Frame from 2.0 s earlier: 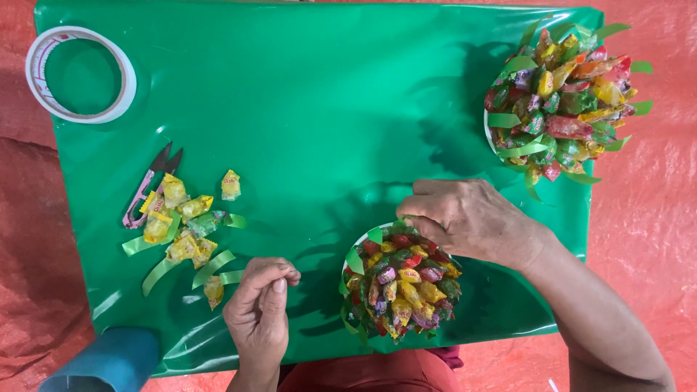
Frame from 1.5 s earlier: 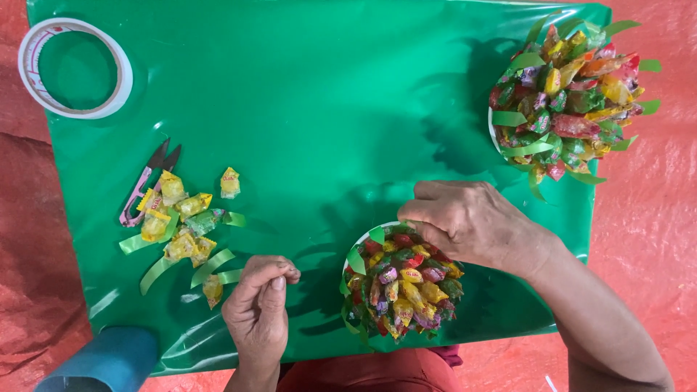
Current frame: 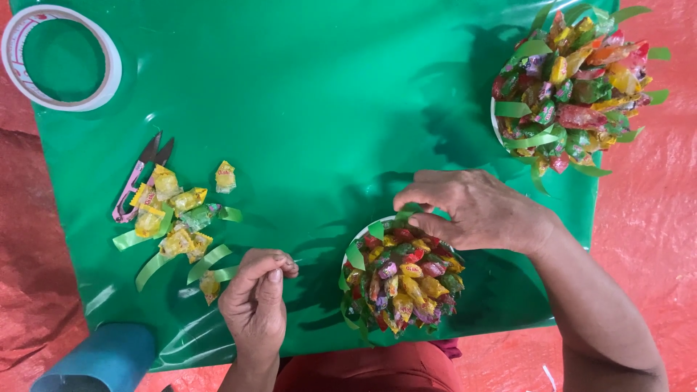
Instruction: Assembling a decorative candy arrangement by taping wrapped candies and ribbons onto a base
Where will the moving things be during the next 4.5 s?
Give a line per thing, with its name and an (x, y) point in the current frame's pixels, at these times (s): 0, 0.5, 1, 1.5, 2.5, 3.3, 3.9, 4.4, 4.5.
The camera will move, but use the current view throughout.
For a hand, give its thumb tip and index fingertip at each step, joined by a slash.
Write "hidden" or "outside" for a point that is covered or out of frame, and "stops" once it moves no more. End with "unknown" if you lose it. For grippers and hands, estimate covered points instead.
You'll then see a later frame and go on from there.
green ribbon strip: (412, 208) (411, 202) (414, 200) (416, 198) (439, 176) (421, 183) (416, 185) stops
left hand: (281, 271)/(284, 262) (299, 270)/(300, 244) (416, 218)/(406, 168) (426, 231)/(418, 192) (449, 235)/(435, 201) (446, 252)/(425, 221) (446, 251)/(422, 223) (443, 248)/(427, 222) (443, 246)/(425, 223)
right hand: (419, 221)/(403, 207) (423, 206)/(418, 195) (423, 204)/(428, 196) (431, 206)/(426, 192) (455, 185)/(452, 176) (434, 192)/(430, 183) (429, 191)/(426, 182) (423, 202)/(417, 198) (422, 203)/(418, 197)

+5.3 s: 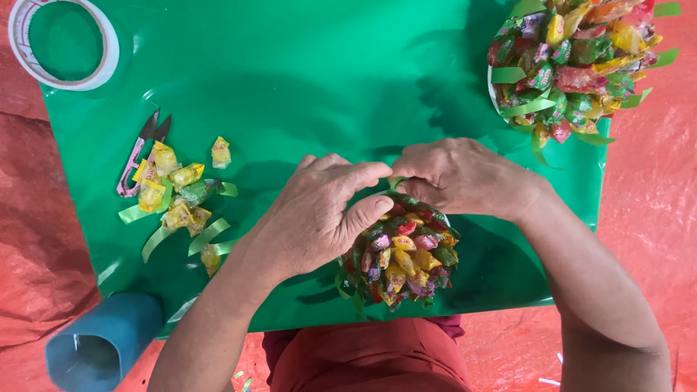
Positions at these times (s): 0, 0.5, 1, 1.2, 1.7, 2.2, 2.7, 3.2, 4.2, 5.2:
green ribbon strip: (395, 182) (397, 184) (402, 185) (412, 182) (412, 176) (413, 181) (408, 180) (410, 178) (412, 170) (416, 148)
left hand: (387, 206)/(385, 172) (401, 204)/(388, 182) (393, 196)/(389, 174) (385, 189)/(384, 162) (404, 177)/(407, 168) (401, 187)/(399, 189) (400, 189)/(399, 191) (392, 171)/(397, 187) (349, 146)/(377, 138) (412, 187)/(410, 184)
right hand: (411, 190)/(401, 185) (412, 191)/(404, 186) (418, 196)/(406, 179) (439, 196)/(413, 165) (413, 189)/(422, 186) (417, 185)/(425, 188) (412, 187)/(412, 187) (411, 185)/(407, 183) (432, 175)/(424, 156) (415, 155)/(411, 155)

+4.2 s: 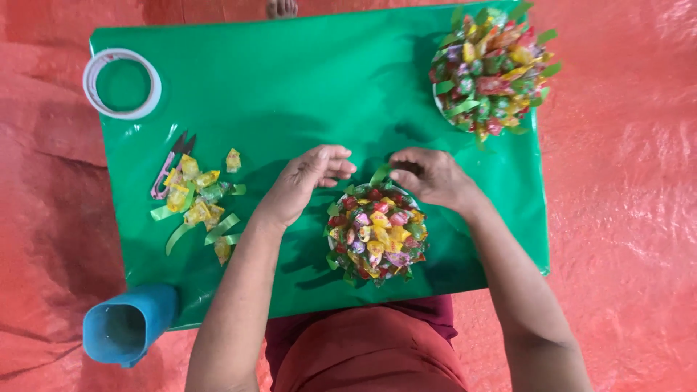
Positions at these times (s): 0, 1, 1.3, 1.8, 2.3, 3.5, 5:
green ribbon strip: (380, 174) (381, 157) (382, 155) (389, 157) (404, 159) (399, 159) (389, 165)
left hand: (323, 151)/(348, 149) (381, 187)/(380, 185) (379, 189)/(374, 191) (367, 185)/(361, 195) (383, 165)/(380, 172) (364, 189)/(385, 187) (354, 191)/(382, 191)
right hand: (396, 176)/(389, 163) (381, 163)/(379, 164) (383, 158)/(382, 163) (396, 147)/(394, 154) (413, 147)/(411, 153) (403, 159)/(407, 163) (386, 176)/(386, 173)

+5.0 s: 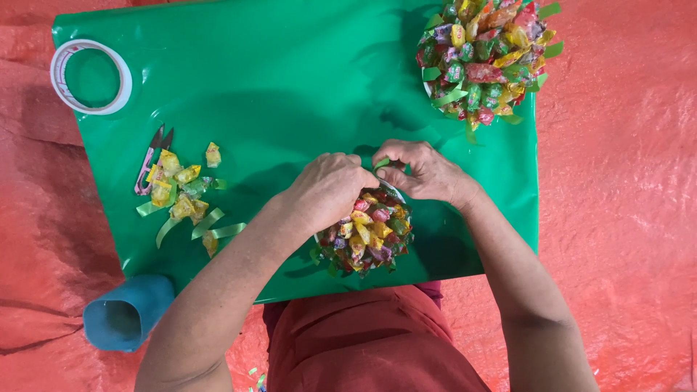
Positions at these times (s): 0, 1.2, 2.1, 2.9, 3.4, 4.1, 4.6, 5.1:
green ribbon strip: (381, 163) (378, 169) (366, 182) hidden hidden hidden hidden hidden
green ribbon strip: (218, 184) (218, 184) (218, 184) (218, 184) (219, 211) (222, 258) (350, 311) (372, 259)
left hand: (346, 187)/(376, 186) (355, 185)/(374, 186) (291, 195)/(304, 168) (221, 217)/(214, 207) (228, 193)/(224, 183) (225, 263)/(207, 224) (336, 282)/(348, 219) (360, 273)/(349, 218)
right hand: (378, 175)/(378, 172) (379, 177)/(364, 163) (446, 232)/(451, 190) (482, 188)/(479, 158) (485, 265)/(475, 255) (444, 390)/(424, 354) (355, 315)/(351, 302) (376, 266)/(381, 264)

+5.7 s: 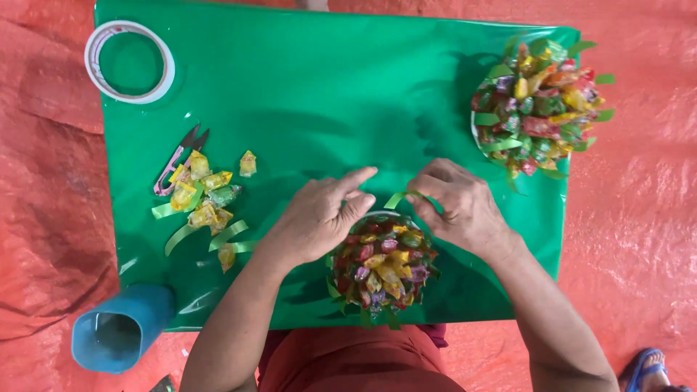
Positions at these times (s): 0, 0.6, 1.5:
green ribbon strip: (399, 198) (388, 208) (388, 206)
right hand: (411, 193)/(418, 199) (393, 202)/(401, 210) (397, 214)/(390, 209)

